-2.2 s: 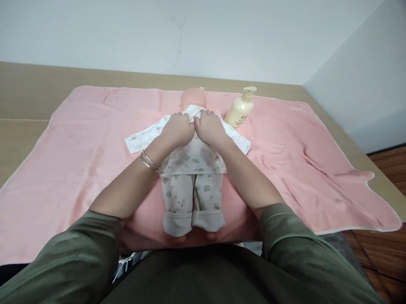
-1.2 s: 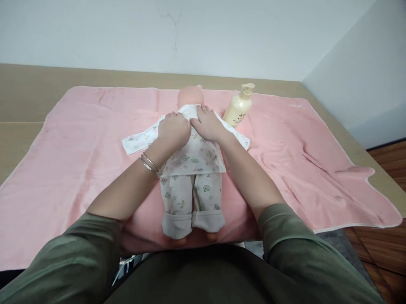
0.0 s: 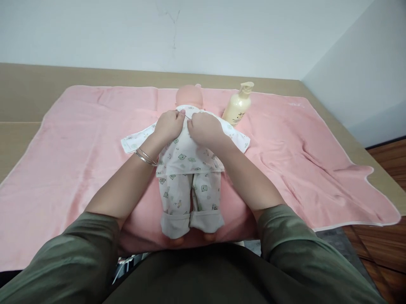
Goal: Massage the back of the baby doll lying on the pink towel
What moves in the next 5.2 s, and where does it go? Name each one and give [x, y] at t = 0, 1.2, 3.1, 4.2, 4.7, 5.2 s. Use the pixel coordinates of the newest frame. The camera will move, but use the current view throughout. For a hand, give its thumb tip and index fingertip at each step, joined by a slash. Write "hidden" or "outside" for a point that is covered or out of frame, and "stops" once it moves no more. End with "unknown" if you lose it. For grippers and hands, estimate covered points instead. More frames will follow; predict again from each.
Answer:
baby doll in white patterned pajamas: [190, 156] [190, 158] [189, 155] [190, 156] [200, 159] [200, 159]
left hand: [183, 108]/[183, 123] [186, 122]/[184, 130] [179, 112]/[184, 117] [174, 104]/[177, 88] [195, 104]/[198, 100] unknown
right hand: [191, 120]/[194, 126] [190, 120]/[193, 126] [182, 121]/[177, 112] [179, 116]/[174, 107] [224, 68]/[219, 49] [225, 77]/[226, 70]

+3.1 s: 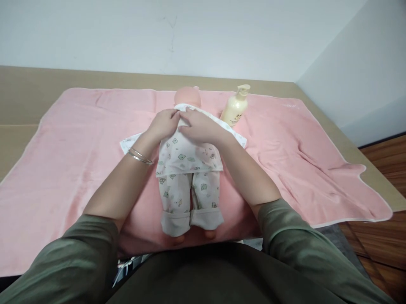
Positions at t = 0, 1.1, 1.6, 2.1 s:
baby doll in white patterned pajamas: [188, 156] [190, 157] [200, 160] [200, 160]
left hand: [178, 114]/[183, 119] [173, 106]/[176, 91] [194, 106]/[197, 102] unknown
right hand: [181, 123]/[176, 114] [178, 118]/[173, 109] [222, 71]/[216, 53] [222, 80]/[223, 73]

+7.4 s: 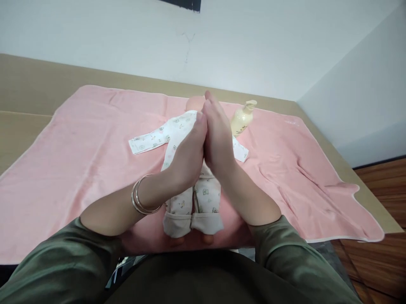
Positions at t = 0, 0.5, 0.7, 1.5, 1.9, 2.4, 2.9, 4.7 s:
left hand: [198, 111]/[224, 101] [172, 80]/[199, 91] [183, 105]/[192, 110] [175, 106]/[185, 117] [170, 108]/[181, 114] [179, 114]/[185, 116] [185, 121]/[189, 118] unknown
right hand: [200, 95]/[190, 86] [183, 111]/[177, 94] [191, 119]/[188, 112] [185, 127]/[181, 118] [183, 135]/[181, 122] [185, 134]/[184, 119] [191, 126]/[195, 114] [196, 130]/[202, 120]

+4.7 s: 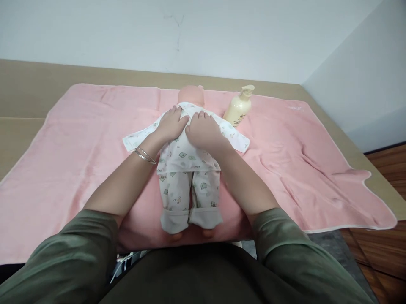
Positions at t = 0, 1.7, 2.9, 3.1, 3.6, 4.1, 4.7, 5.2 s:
right hand: [191, 123]/[197, 113] [188, 122]/[193, 110] [194, 114]/[197, 109] [194, 115]/[197, 108] [193, 115]/[198, 109] [193, 114]/[198, 110] [190, 119]/[195, 112] [194, 115]/[200, 110]

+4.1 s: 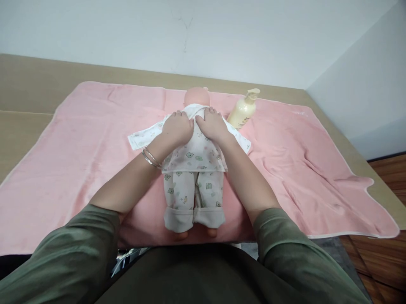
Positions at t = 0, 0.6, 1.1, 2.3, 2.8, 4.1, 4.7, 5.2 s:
right hand: [198, 115]/[203, 111] [195, 120]/[200, 113] [199, 115]/[205, 111] [196, 115]/[203, 108] [196, 116]/[202, 115] [192, 119]/[205, 112] [196, 114]/[206, 111] [196, 122]/[201, 126]

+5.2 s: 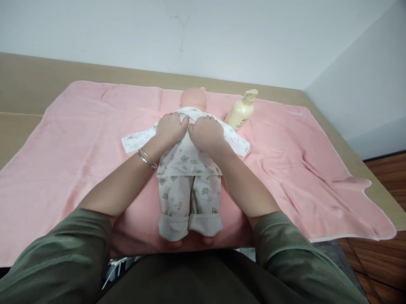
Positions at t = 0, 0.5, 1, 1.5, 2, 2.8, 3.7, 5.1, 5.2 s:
left hand: [185, 116]/[181, 121] [185, 115]/[180, 120] [186, 125]/[185, 127] [184, 118]/[181, 123] [187, 122]/[183, 127] [189, 125]/[184, 130] [187, 118]/[183, 117] [187, 125]/[192, 124] [187, 124]/[191, 124]
right hand: [193, 124]/[198, 127] [192, 117]/[201, 116] [193, 117]/[199, 119] [196, 126]/[194, 133] [194, 117]/[199, 119] [193, 117]/[198, 120] [194, 118]/[199, 116] [197, 115]/[200, 114] [196, 115]/[200, 114]

